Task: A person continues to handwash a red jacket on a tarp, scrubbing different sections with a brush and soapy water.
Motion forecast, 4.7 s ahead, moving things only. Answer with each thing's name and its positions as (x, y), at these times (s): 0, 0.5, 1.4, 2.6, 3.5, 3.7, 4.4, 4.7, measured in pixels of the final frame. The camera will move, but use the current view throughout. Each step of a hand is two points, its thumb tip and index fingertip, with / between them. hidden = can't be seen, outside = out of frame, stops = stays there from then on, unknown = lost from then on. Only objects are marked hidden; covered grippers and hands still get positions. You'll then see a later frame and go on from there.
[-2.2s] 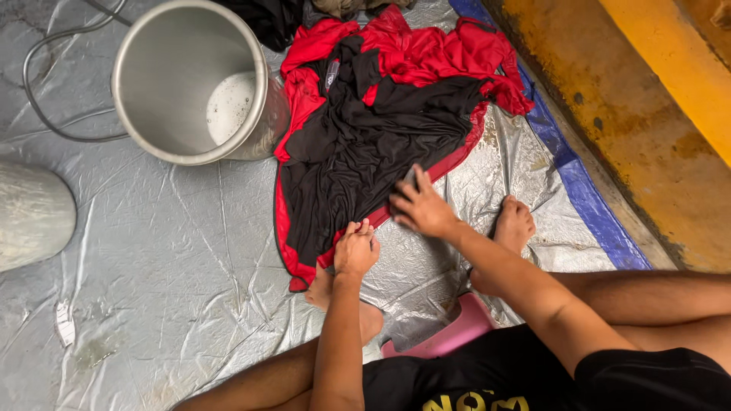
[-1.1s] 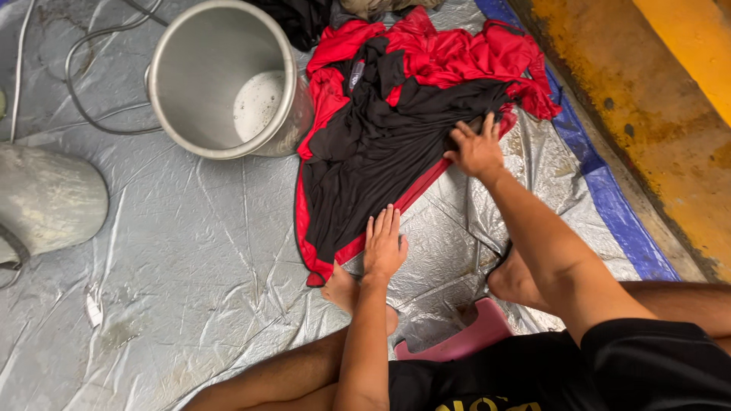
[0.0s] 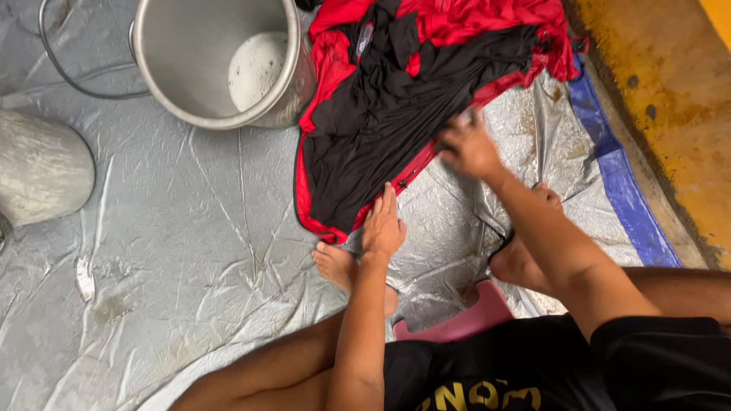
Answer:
dark scrub brush: (456, 128) (419, 156) (506, 90) (485, 101) (427, 167) (492, 108) (493, 92) (449, 137)
left hand: (403, 228)/(394, 193) (403, 228)/(392, 192) (420, 228)/(415, 192) (423, 231)/(415, 192) (425, 228)/(417, 193) (424, 231)/(417, 193) (423, 230)/(417, 193) (421, 226)/(416, 190)
right hand: (429, 159)/(431, 143) (404, 200)/(399, 175) (465, 116)/(478, 89) (448, 136)/(458, 108) (415, 210)/(409, 189) (455, 145)/(465, 117) (453, 121)/(464, 92) (427, 179)/(429, 156)

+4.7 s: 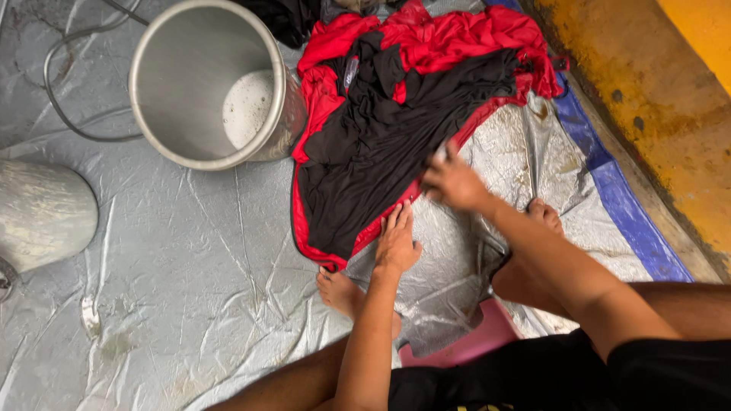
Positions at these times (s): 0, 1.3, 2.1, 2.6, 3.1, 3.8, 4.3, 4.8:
dark scrub brush: (439, 163) (468, 145) (464, 110) (430, 155) (440, 144) (399, 202) (401, 200) (521, 130)
left hand: (418, 251)/(411, 215) (424, 255)/(413, 220) (389, 242)/(390, 236) (395, 245)/(389, 225) (391, 244)/(394, 234) (391, 241)/(393, 235) (394, 241)/(394, 234) (396, 283)/(389, 289)
right hand: (421, 205)/(420, 182) (437, 176)/(440, 149) (430, 142)/(430, 122) (408, 178)/(414, 147) (413, 174)/(417, 151) (389, 244)/(382, 223) (389, 246)/(382, 226) (494, 161)/(504, 136)

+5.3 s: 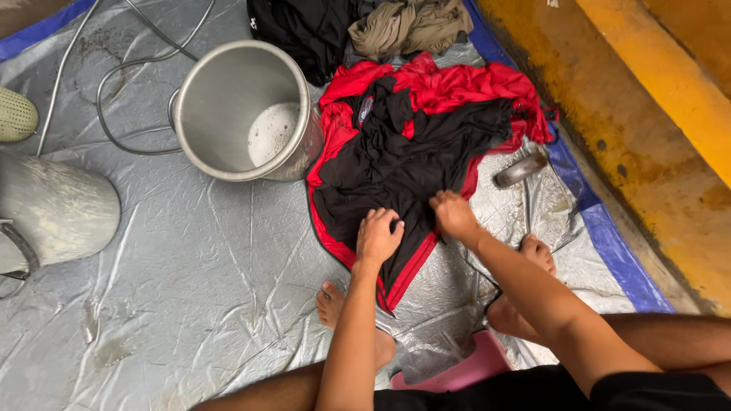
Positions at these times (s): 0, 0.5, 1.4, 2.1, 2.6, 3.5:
red jacket with black lining: (411, 154) (423, 163) (420, 196) (419, 195) (423, 204) (423, 228)
left hand: (406, 227)/(401, 223) (405, 231)/(396, 204) (440, 310)/(423, 313) (392, 197)/(392, 188) (394, 199)/(378, 191) (380, 191)/(318, 172)
right hand: (426, 210)/(424, 207) (415, 288)/(412, 288) (427, 267)/(446, 257) (410, 151)/(417, 150) (405, 183)/(406, 163) (395, 162)/(389, 149)

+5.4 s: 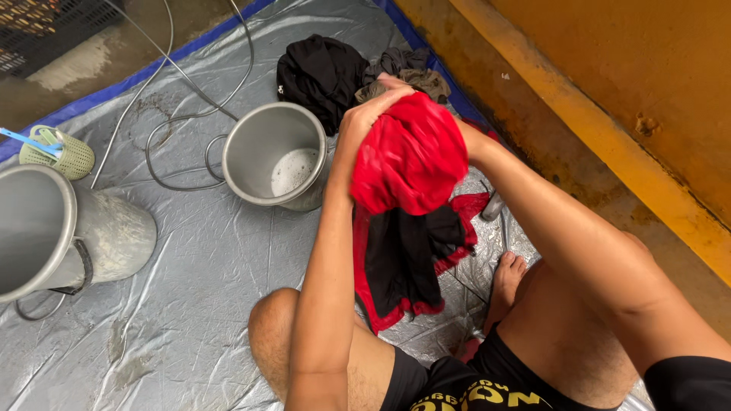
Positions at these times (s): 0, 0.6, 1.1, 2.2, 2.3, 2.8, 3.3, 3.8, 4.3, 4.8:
red jacket with black lining: (411, 188) (403, 121) (407, 137) (397, 179) (400, 183) (405, 202) (408, 217) (391, 216) (397, 241) (406, 236)
left hand: (393, 122)/(411, 100) (367, 138)/(366, 104) (423, 173)/(418, 149) (387, 139)/(378, 136) (390, 147)/(378, 144) (403, 195)/(389, 190) (417, 229)/(403, 210) (368, 209)/(358, 187) (363, 192)/(347, 177) (370, 196)/(351, 161)
right hand: (402, 143)/(393, 91) (415, 54)/(418, 61) (432, 106)/(427, 79) (388, 215)/(381, 172) (385, 213)/(387, 185) (391, 215)/(406, 199) (390, 217)/(398, 210) (409, 242)/(390, 223) (413, 252)/(422, 245) (441, 194)/(445, 179)

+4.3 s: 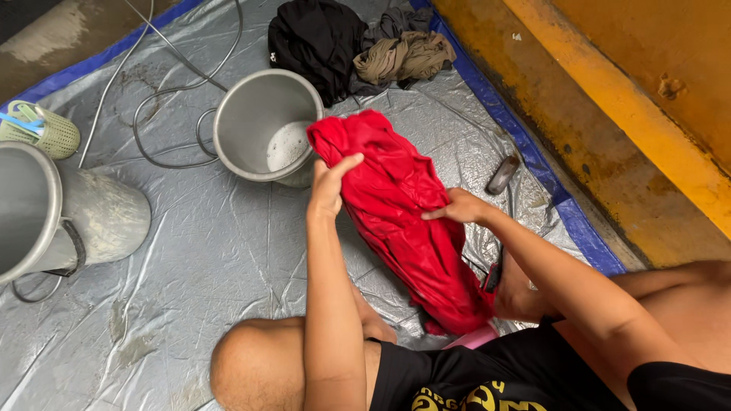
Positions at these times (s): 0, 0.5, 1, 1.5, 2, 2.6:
red jacket with black lining: (402, 217) (412, 211) (420, 192) (412, 194) (410, 195) (416, 192)
left hand: (366, 165)/(349, 150) (373, 170)/(353, 132) (426, 231)/(401, 240) (327, 227)/(326, 229) (389, 235)/(391, 238) (408, 237)/(397, 232)
right hand: (419, 229)/(427, 221) (450, 167)/(454, 150) (434, 225)/(452, 207) (443, 194)/(452, 209) (453, 209)/(461, 207) (453, 223)/(458, 218)

